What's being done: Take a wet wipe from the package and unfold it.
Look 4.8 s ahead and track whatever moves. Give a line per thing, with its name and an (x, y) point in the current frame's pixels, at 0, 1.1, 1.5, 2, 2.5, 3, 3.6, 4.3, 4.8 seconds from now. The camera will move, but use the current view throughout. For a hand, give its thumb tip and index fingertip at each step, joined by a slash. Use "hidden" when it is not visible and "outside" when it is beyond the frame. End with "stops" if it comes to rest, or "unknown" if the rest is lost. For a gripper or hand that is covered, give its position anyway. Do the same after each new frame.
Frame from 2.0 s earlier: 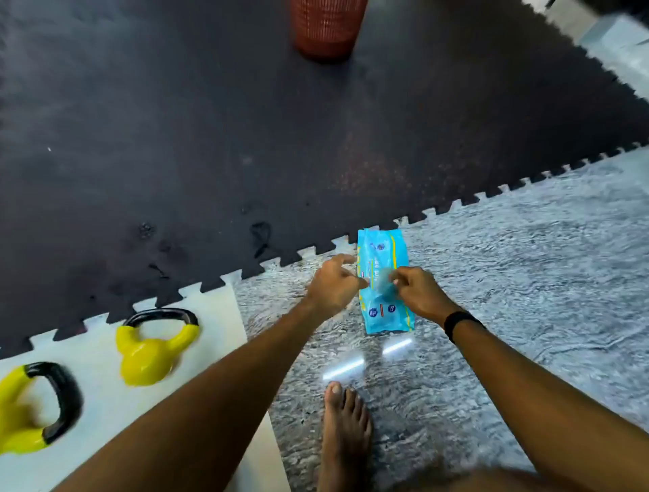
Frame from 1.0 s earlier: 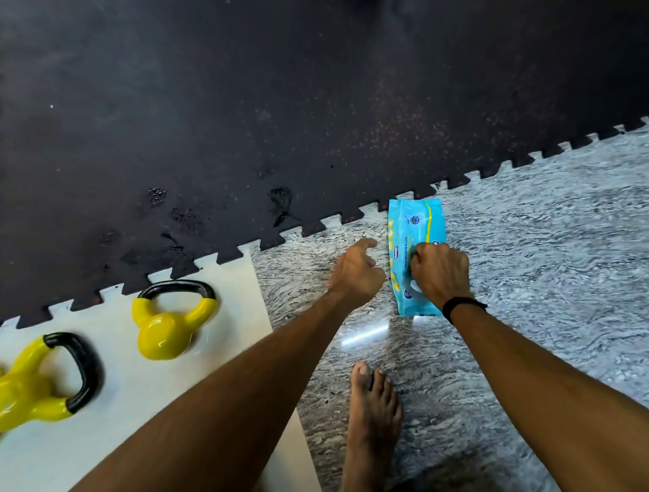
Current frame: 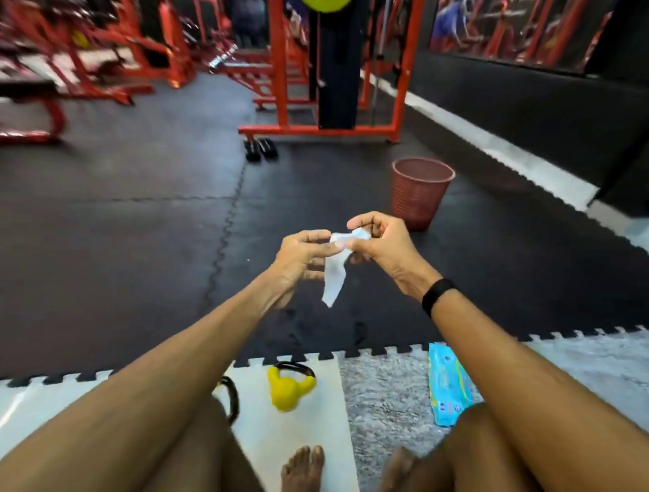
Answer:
white wet wipe: (336, 264) (259, 275) (251, 262) (239, 271) (234, 273) (251, 273) (261, 272) (271, 285) (293, 328)
left hand: (344, 250)/(336, 241) (252, 251)/(253, 257) (250, 258)/(244, 246) (226, 268)/(225, 254) (226, 258)/(224, 250) (237, 262)/(239, 252) (252, 257)/(254, 257) (258, 264)/(262, 270) (281, 352)/(274, 361)
right hand: (349, 245)/(350, 230) (259, 263)/(264, 263) (253, 259)/(256, 256) (252, 263)/(242, 256) (248, 259)/(239, 252) (250, 263)/(254, 258) (262, 253)/(264, 256) (270, 267)/(275, 273) (295, 315)/(298, 319)

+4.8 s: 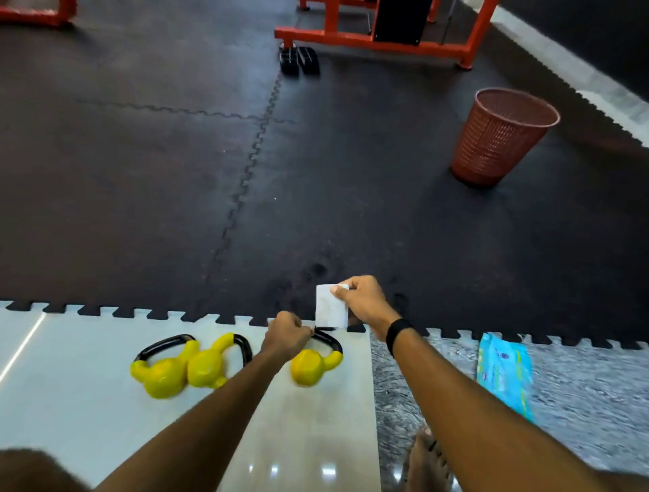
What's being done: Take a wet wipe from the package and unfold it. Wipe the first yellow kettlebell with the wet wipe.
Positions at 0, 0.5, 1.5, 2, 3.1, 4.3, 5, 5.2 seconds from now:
white wet wipe: (331, 305) (340, 326) (330, 350) (333, 353) (329, 352) (344, 366) (342, 360) (335, 350)
yellow kettlebell with black handle: (313, 359) (314, 352) (322, 371) (324, 372) (320, 366) stops
left hand: (311, 330)/(301, 338) (338, 360)/(297, 338) (323, 402)/(316, 340) (325, 402)/(317, 340) (335, 396)/(305, 340) (342, 386)/(308, 344) (338, 390)/(309, 343) (335, 394)/(309, 338)
right hand: (335, 289)/(338, 296) (349, 325)/(349, 321) (332, 344)/(330, 345) (336, 349)/(335, 352) (332, 347)/(333, 353) (349, 366)/(349, 367) (348, 357)/(346, 363) (337, 345)/(337, 350)

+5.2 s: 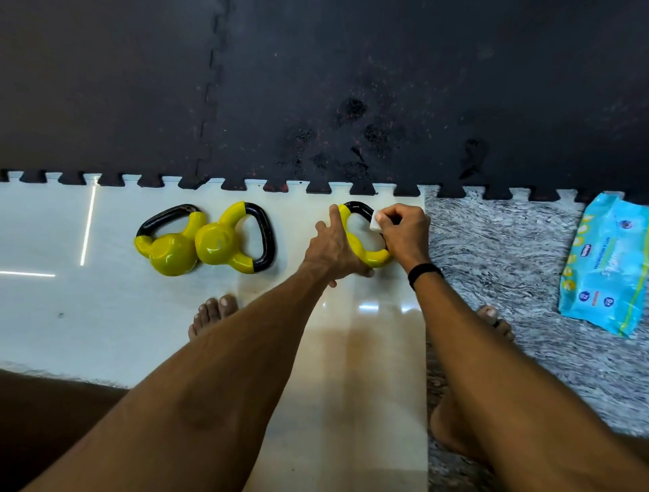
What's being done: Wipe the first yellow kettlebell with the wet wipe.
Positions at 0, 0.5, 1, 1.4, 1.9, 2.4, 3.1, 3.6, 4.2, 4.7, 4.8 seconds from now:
white wet wipe: (376, 221) (381, 230) (378, 220) (367, 210) (368, 207) (382, 217) (365, 217) (318, 215) (359, 242) (361, 261) (366, 267)
yellow kettlebell with black handle: (355, 238) (353, 240) (353, 240) (351, 240) (352, 242) (355, 245) (345, 254) (336, 242) (350, 255) (347, 259) (347, 260)
left hand: (376, 274)/(342, 207) (377, 275)/(336, 207) (378, 276)/(338, 213) (376, 277)/(342, 214) (376, 279)/(341, 212) (368, 284)/(350, 211) (350, 296)/(337, 211) (348, 268)/(310, 216) (346, 240)/(343, 235) (357, 242)/(347, 233) (359, 243)/(349, 234)
right hand: (380, 214)/(380, 221) (388, 224)/(383, 229) (387, 221)/(380, 219) (374, 209)/(370, 205) (374, 206)/(366, 202) (384, 218)/(376, 213) (357, 218)/(355, 217) (310, 211)/(316, 206) (354, 240)/(359, 227) (367, 268)/(371, 253) (371, 270)/(374, 255)

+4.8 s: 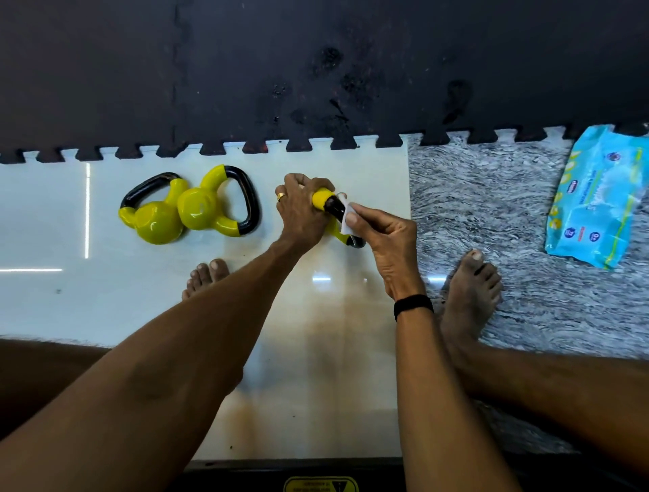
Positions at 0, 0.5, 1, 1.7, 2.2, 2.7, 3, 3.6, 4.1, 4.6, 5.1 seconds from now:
white wet wipe: (347, 216) (350, 223) (359, 244) (350, 245) (343, 251) (344, 254) (342, 250) (326, 241) (353, 248) (362, 253) (389, 245)
yellow kettlebell with black handle: (331, 214) (328, 214) (329, 216) (320, 222) (319, 221) (320, 221) (319, 220) (322, 217) (327, 221) (335, 221) (339, 219)
left hand: (340, 195)/(330, 189) (342, 195)/(331, 191) (345, 197)/(334, 193) (336, 210)/(328, 199) (340, 211)/(330, 199) (341, 213)/(332, 201) (342, 213)/(331, 200) (339, 202)/(334, 199) (348, 208)/(337, 198) (348, 202)/(336, 195) (352, 197)/(321, 198)
right hand: (351, 218)/(354, 204) (352, 215)/(350, 210) (365, 237)/(359, 235) (356, 244)/(349, 239) (351, 252)/(345, 242) (363, 242)/(338, 239) (359, 233)/(335, 232) (353, 186)/(328, 221) (374, 217)/(336, 247) (383, 236)/(345, 242) (387, 249)/(389, 239)

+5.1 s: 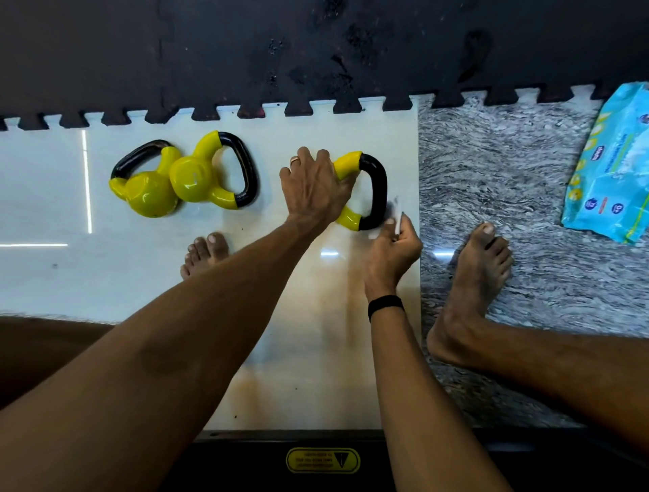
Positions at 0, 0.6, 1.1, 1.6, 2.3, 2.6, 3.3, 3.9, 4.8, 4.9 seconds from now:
white wet wipe: (396, 218) (381, 201) (381, 188) (386, 183) (379, 202) (384, 198) (363, 206) (366, 190) (364, 207) (370, 198)
yellow kettlebell with black handle: (343, 191) (355, 185) (355, 184) (358, 185) (361, 184) (362, 184) (352, 177) (352, 173) stops
left hand: (356, 166)/(323, 168) (365, 163)/(338, 158) (360, 147)/(342, 161) (379, 144)/(345, 159) (372, 140)/(350, 157) (370, 138)/(348, 157) (338, 131)/(326, 153) (340, 129)/(328, 156) (336, 130)/(327, 160) (327, 134)/(323, 161)
right hand: (393, 222)/(395, 211) (373, 240)/(378, 200) (408, 207)/(381, 183) (419, 212)/(381, 184) (395, 242)/(366, 206) (391, 225)/(372, 209) (368, 221)/(363, 196) (357, 229)/(364, 198) (361, 245)/(374, 199) (345, 232)/(375, 191)

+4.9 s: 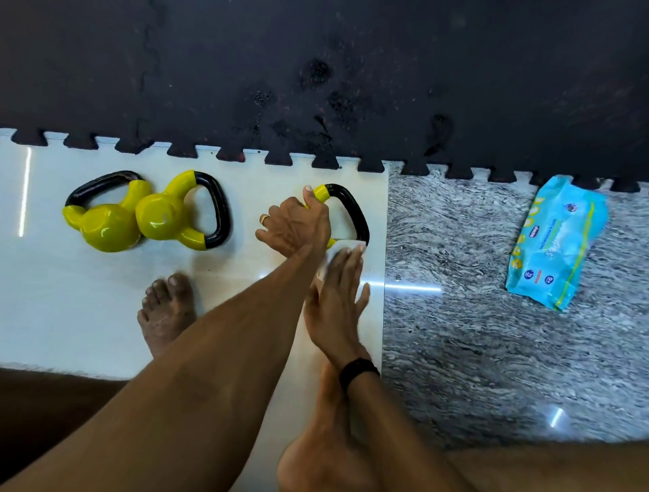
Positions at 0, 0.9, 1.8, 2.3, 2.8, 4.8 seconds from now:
white wet wipe: (341, 255) (350, 245) (341, 249) (341, 249) (340, 249) (339, 213)
left hand: (304, 188)/(298, 210) (287, 196)/(291, 210) (293, 191)/(296, 208) (304, 184)/(301, 212) (302, 199)/(302, 212) (300, 198)/(308, 210)
right hand: (314, 286)/(346, 248) (397, 230)/(358, 230) (324, 267)/(342, 234) (347, 269)/(348, 238) (351, 267)/(340, 243) (333, 253)/(339, 209)

